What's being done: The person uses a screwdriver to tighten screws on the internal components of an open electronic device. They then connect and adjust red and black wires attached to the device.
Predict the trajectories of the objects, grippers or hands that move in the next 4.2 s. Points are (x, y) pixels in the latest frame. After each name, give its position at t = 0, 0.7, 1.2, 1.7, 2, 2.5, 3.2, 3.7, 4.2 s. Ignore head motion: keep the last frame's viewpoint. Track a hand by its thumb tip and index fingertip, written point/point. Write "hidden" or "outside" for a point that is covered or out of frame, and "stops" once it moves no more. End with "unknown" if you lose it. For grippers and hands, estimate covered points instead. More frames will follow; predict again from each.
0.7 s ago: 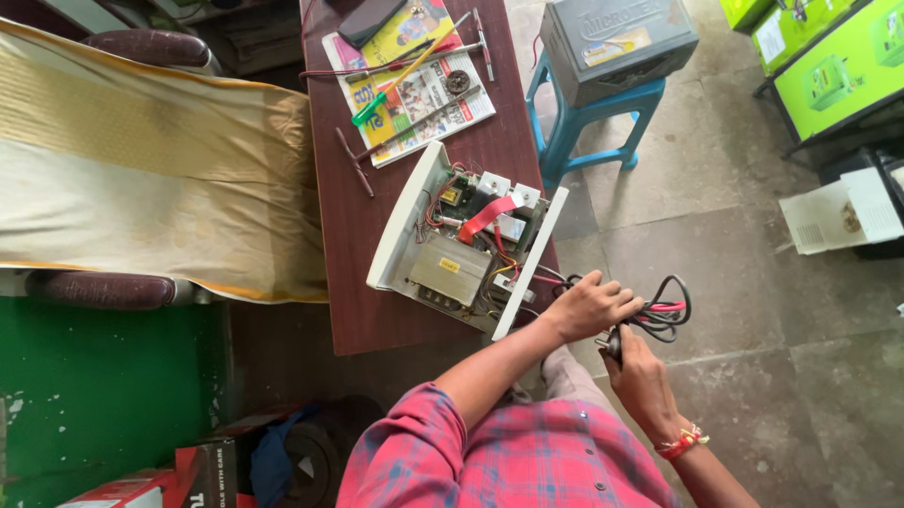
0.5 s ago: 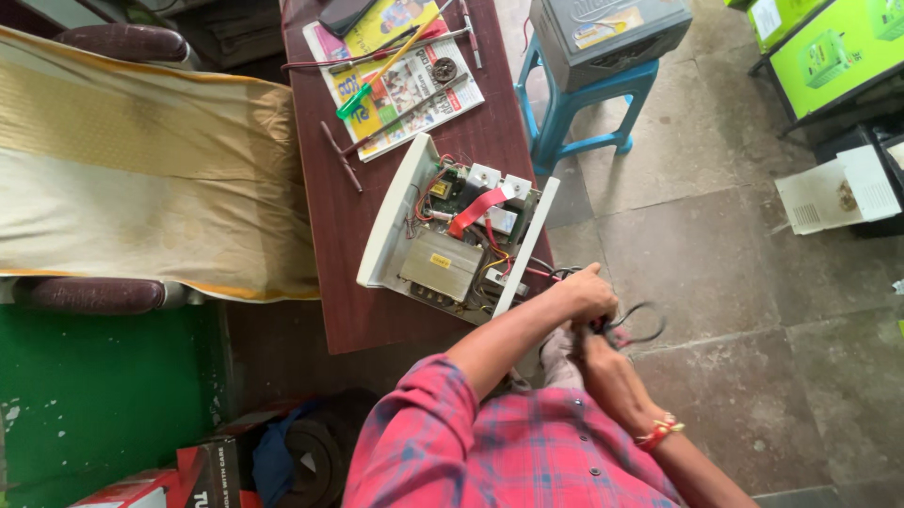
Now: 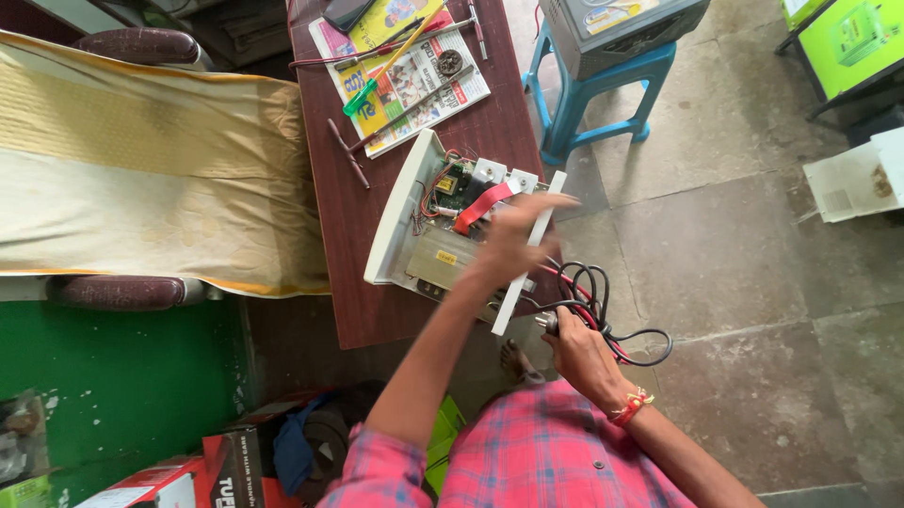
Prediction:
black power cord with plug, bundled with red and black wires: (590, 310) (579, 313) (569, 310) (566, 306) (576, 303) (576, 303) (576, 303) hidden hidden
left hand: (559, 244)/(570, 208) (526, 344)/(507, 305) (536, 336)/(508, 310) (532, 335)/(499, 314) (533, 331)/(492, 314) (520, 335)/(495, 315) (522, 308)/(490, 298) (661, 169)/(633, 169) (712, 156)/(731, 160)
right hand: (549, 336)/(560, 319) (540, 336)/(544, 308) (545, 341)/(538, 300) (535, 342)/(537, 288) (520, 317)/(505, 288) (526, 326)/(506, 304) (539, 307)/(519, 284) (798, 261)/(802, 258) (832, 200)/(865, 199)

